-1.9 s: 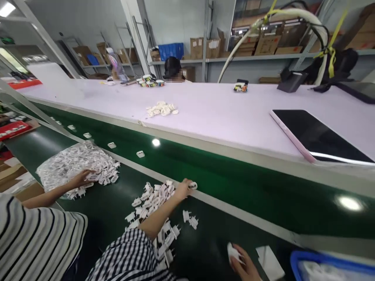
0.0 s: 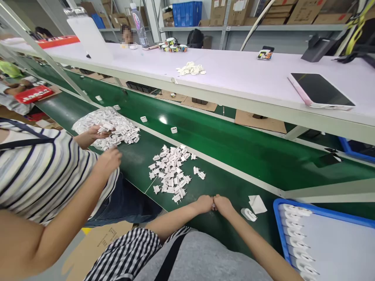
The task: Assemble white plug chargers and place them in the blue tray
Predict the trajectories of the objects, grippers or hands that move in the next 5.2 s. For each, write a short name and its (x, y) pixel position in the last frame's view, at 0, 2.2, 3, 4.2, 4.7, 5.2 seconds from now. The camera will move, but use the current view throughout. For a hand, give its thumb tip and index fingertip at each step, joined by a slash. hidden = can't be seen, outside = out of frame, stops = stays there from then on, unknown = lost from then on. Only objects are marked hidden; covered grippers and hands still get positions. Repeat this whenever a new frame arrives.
white charger body: (213, 204) (249, 219) stops
white charger body: (174, 130) (207, 142) (216, 210) (240, 235) (249, 227) (249, 227)
white two-pin plug cap: hidden hidden hidden hidden (190, 166) (226, 199)
left hand: (213, 207)/(213, 205) (207, 147)/(207, 144) (213, 213)/(216, 206) unknown

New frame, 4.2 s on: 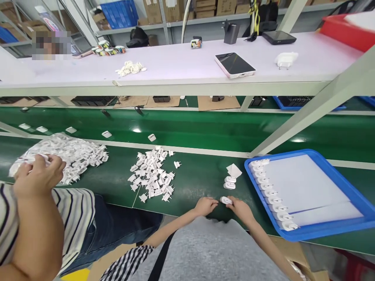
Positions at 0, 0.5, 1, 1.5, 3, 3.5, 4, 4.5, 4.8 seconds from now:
white charger body: (226, 201) (232, 191) stops
white charger body: (152, 137) (152, 137) (152, 137) (171, 126) (202, 189) (203, 184) (225, 209) (233, 197) (233, 197)
white two-pin plug cap: hidden (168, 162) (207, 177) (208, 175) (203, 189) hidden hidden hidden hidden
right hand: (227, 203)/(226, 198) (226, 204)/(229, 213) (207, 180)/(207, 175) (206, 174)/(206, 176) (205, 191)/(202, 187) (205, 182)/(204, 185) (228, 212)/(224, 206) (231, 207)/(239, 219) (207, 193)/(205, 192)

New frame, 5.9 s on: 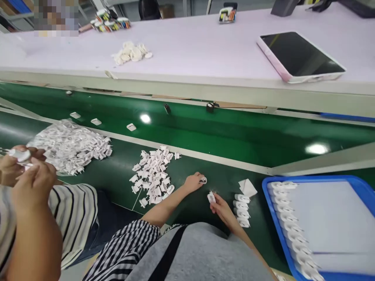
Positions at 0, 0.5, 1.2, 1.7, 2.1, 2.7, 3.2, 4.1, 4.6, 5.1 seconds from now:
white charger body: (203, 180) (205, 230) (208, 234) (209, 230) (209, 229) (209, 227) (216, 225) (217, 222) stops
white two-pin plug cap: (212, 197) (208, 205) (215, 197) (218, 204) (217, 207) (211, 213) hidden hidden hidden hidden
left hand: (202, 182)/(204, 177) (208, 214)/(208, 203) (207, 216)/(209, 209) (207, 217)/(209, 208) (208, 217)/(209, 209) (208, 217)/(211, 211) (213, 219)/(212, 218) (214, 219)/(214, 217) (211, 223)/(212, 217) (212, 221)/(213, 222)
right hand: (211, 199)/(209, 193) (213, 209)/(210, 206) (215, 201)/(215, 191) (212, 207)/(216, 203) (217, 205)/(214, 205) (212, 217)/(210, 211) (215, 220)/(215, 215) (220, 220)/(216, 219) (220, 225)/(218, 220) (221, 223)/(218, 222)

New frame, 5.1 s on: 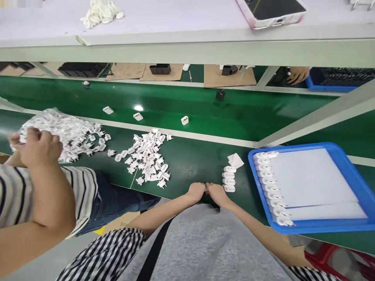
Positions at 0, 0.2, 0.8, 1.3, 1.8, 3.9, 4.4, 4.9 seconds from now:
white charger body: (207, 188) (207, 192) (232, 195) stops
white charger body: (185, 120) (185, 120) (185, 120) (205, 146) (194, 164) (198, 163) (200, 184) (201, 183)
left hand: (202, 188)/(203, 189) (204, 194)/(204, 190) (198, 129)/(193, 121) (200, 150)/(201, 147) (176, 148)/(176, 141) unknown
right hand: (209, 189)/(207, 189) (212, 194)/(209, 192) (237, 200)/(231, 195) (243, 189)/(242, 190) (225, 178)/(223, 178) (199, 165)/(198, 167) (203, 183)/(199, 183) (203, 183)/(200, 183)

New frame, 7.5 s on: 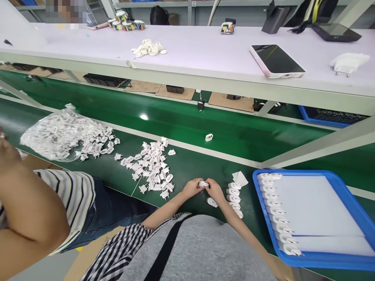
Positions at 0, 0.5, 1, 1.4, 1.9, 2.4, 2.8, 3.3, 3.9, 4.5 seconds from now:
white charger body: (203, 184) (204, 185) (205, 185) (213, 186) stops
white charger body: (209, 137) (209, 137) (209, 137) (209, 137) (209, 137) (246, 131) (214, 159) (211, 165) stops
white two-pin plug cap: (172, 152) (172, 152) (172, 152) (174, 150) (241, 168) (240, 173) (214, 173) (209, 173) hidden hidden
left hand: (202, 188)/(204, 182) (202, 187)/(203, 182) (202, 188)/(202, 187) (175, 152)/(177, 150) (232, 158)/(232, 152) (231, 157)/(233, 155) (207, 177)/(208, 171) stops
right hand: (206, 186)/(203, 184) (206, 186)/(204, 184) (206, 184)/(204, 186) (215, 186)/(213, 176) (241, 166)/(240, 166) (239, 173)/(238, 172) (215, 174)/(212, 172) (211, 175)/(207, 171) stops

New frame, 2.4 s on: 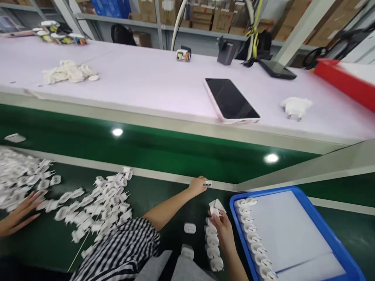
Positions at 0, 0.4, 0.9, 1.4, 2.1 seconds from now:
white charger body: (207, 183) (168, 233) (159, 252) (160, 247) (160, 252)
white two-pin plug cap: (214, 211) (186, 214) (181, 213) hidden hidden
left hand: (204, 187)/(207, 183) (178, 219)/(180, 209) (178, 219)/(180, 210) (177, 219)/(178, 213) (178, 217)/(177, 213)
right hand: (213, 212)/(213, 209) (187, 215)/(183, 212) (183, 216)/(178, 211) stops

